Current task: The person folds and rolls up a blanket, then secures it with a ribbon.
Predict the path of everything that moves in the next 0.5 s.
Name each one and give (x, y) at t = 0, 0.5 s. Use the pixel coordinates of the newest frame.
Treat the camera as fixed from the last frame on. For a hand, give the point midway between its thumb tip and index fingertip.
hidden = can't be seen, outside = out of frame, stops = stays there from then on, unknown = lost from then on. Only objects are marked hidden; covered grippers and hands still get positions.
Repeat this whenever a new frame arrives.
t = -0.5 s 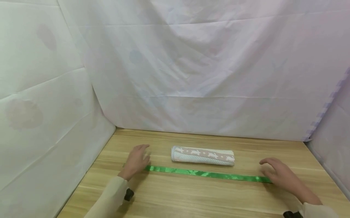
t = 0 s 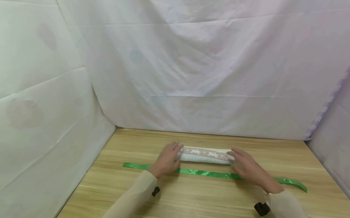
left hand: (181, 153) (193, 154)
right hand: (231, 161) (223, 157)

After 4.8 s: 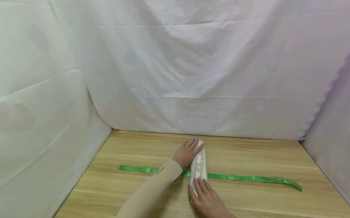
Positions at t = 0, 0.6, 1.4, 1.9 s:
left hand: (198, 154) (199, 154) (198, 153) (182, 150)
right hand: (190, 193) (187, 205) (186, 205) (212, 181)

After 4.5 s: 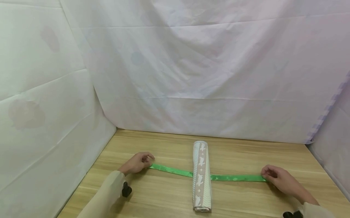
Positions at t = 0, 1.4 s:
right hand: (265, 178) (260, 159)

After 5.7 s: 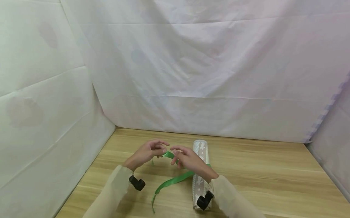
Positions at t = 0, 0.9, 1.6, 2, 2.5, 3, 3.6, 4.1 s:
green satin ribbon: (208, 166) (196, 171) (202, 167) (202, 167) (202, 167) (201, 167) stops
left hand: (167, 148) (172, 159) (175, 179) (172, 174) (168, 172) (166, 171) (177, 168) (194, 164)
right hand: (172, 152) (184, 157) (208, 160) (224, 164) (227, 177) (227, 180) (226, 179) (205, 165)

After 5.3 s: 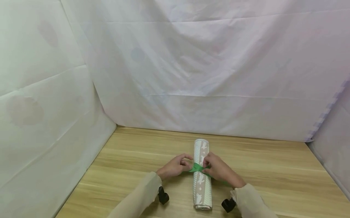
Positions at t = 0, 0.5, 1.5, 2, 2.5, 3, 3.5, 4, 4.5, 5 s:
right hand: (205, 172) (204, 170) (201, 166) (205, 167) (204, 168) (202, 169) (205, 171) (206, 166) (206, 163) (209, 166)

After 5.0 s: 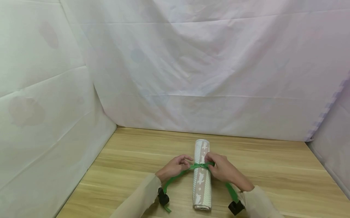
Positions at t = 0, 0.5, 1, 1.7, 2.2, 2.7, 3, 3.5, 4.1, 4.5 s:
left hand: (192, 165) (192, 165) (192, 165) (192, 165) (191, 165) (191, 164) (191, 164) (188, 164) stops
right hand: (208, 166) (212, 168) (215, 163) (219, 162) (222, 163) (227, 161) (229, 162) (235, 164) (237, 170) (237, 173)

